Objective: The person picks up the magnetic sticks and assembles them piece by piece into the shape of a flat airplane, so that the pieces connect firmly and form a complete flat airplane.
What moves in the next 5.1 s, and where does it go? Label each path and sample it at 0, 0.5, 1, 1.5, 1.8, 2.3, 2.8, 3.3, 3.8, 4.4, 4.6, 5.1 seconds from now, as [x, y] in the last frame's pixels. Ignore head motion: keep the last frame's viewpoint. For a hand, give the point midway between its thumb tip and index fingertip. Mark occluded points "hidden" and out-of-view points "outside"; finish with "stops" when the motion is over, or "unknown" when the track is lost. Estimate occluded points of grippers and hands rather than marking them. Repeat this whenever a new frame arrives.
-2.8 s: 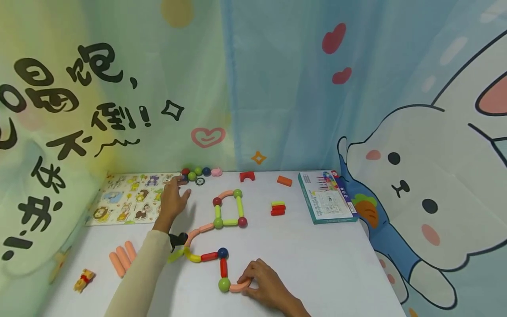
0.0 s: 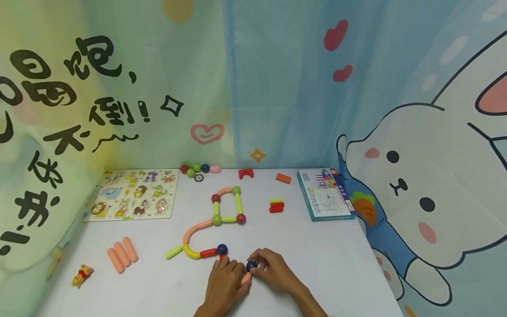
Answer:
curved pink magnetic stick: [246, 279] [244, 281] [235, 289] stops
dark blue magnetic ball: [252, 266] [251, 267] [252, 268] [251, 268] [251, 268] [251, 270] [252, 274] [249, 282] [248, 287] stops
straight pink magnetic stick: [131, 249] [131, 249] [131, 249] [136, 244] [139, 241] [225, 237] [248, 249] [248, 262] stops
left hand: [253, 271] [254, 274] [217, 242] [146, 239] [148, 236] [233, 230] [257, 245] [252, 244] [230, 249] [226, 233] [217, 204] [199, 171]

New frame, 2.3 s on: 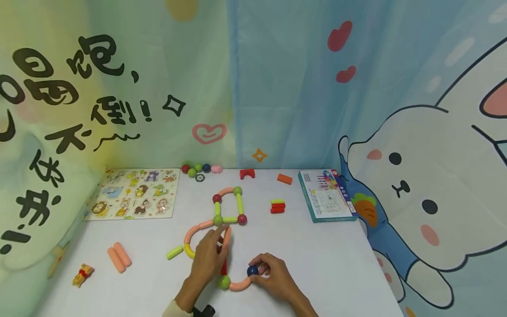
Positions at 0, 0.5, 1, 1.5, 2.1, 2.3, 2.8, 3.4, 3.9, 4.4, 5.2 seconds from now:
dark blue magnetic ball: [253, 271] [255, 274] [251, 284] [250, 290] stops
straight pink magnetic stick: [227, 238] [249, 249] [249, 262] [248, 262] [249, 263] [249, 263] [249, 264] [249, 263] [249, 263] [249, 264] [250, 268]
green magnetic ball: [192, 173] [192, 173] [192, 173] [192, 173] [192, 173] [192, 173] [192, 173] [193, 184] [217, 202] [246, 241] [248, 246]
left hand: [234, 231] [258, 245] [253, 245] [231, 250] [227, 233] [218, 204] [200, 171] [202, 184] [227, 200] [256, 237] [240, 249]
right hand: [256, 267] [258, 271] [256, 262] [255, 257] [254, 259] [254, 259] [255, 260] [255, 260] [254, 256] [255, 256] [252, 244]

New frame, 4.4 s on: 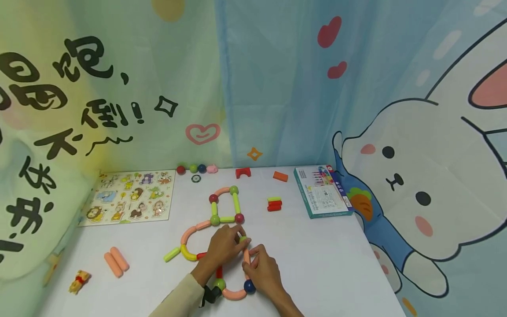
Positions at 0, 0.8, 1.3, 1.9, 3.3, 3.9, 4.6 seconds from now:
straight pink magnetic stick: [246, 263] [247, 267] [239, 276] stops
green magnetic ball: [243, 240] [245, 245] [245, 246] [246, 246] [246, 248] [241, 250] [240, 253]
short lime green magnetic stick: [172, 254] [172, 254] [172, 254] [172, 254] [229, 247] [230, 252] [227, 255]
left hand: [254, 236] [238, 248] [224, 250] [215, 244] [235, 243] [236, 248] [234, 251]
right hand: [253, 255] [250, 243] [249, 244] [250, 244] [249, 245] [245, 247] [245, 249]

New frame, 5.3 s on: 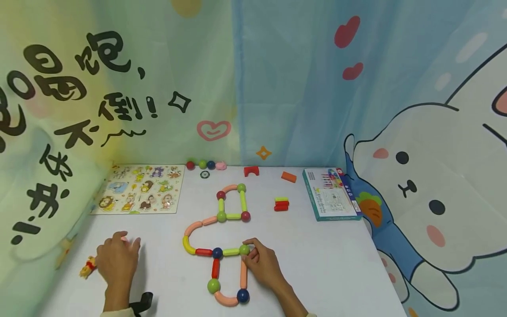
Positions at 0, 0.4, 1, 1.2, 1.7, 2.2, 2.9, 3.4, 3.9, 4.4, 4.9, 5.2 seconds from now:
straight pink magnetic stick: [129, 244] [130, 242] [205, 222] [239, 221] [262, 219] [260, 228] [256, 227] [259, 222] stops
straight pink magnetic stick: [110, 262] [110, 262] [110, 262] [110, 262] [110, 262] [110, 262] [110, 262] [110, 262] [110, 262] [100, 260] [114, 257] [151, 242]
left hand: [144, 235] [140, 241] [211, 222] [241, 218] [267, 213] [262, 216] [252, 212] [252, 212] [217, 213] [124, 250] [127, 254] [162, 239]
right hand: [249, 247] [249, 247] [249, 247] [250, 247] [250, 247] [254, 246] [263, 224] [265, 220] stops

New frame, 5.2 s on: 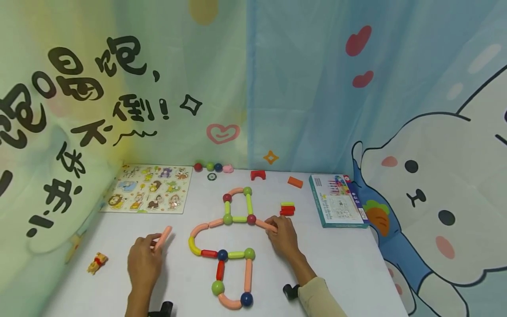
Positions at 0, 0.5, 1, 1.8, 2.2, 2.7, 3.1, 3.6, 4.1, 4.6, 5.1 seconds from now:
straight pink magnetic stick: [162, 239] [239, 235] [257, 239] [257, 241] [261, 248] stops
left hand: [169, 238] [243, 233] [260, 234] [259, 248] stops
right hand: [272, 224] [272, 224] [273, 222] [263, 238] [266, 242] [259, 232] [237, 197] [224, 183] [219, 178] [221, 177] [226, 181]

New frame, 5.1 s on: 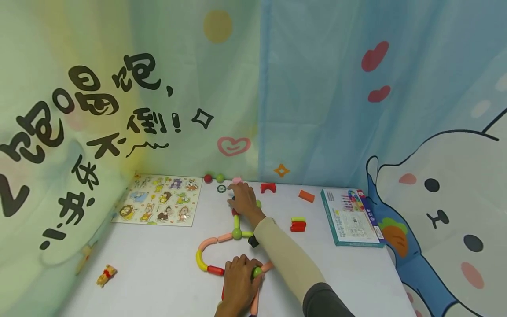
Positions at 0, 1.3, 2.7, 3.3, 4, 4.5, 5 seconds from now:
dark blue magnetic ball: hidden [291, 238] [291, 257] [284, 248] [278, 247] stops
bunch of short red and lime magnetic sticks: [298, 225] [298, 225] [298, 225] [298, 225] [298, 225] [295, 224] [286, 222]
left hand: [268, 267] [280, 263] [279, 236] [272, 235] [270, 235] [284, 243] [284, 245]
right hand: [235, 193] [291, 232] [295, 251] [289, 243] [295, 230] [300, 215] [288, 216]

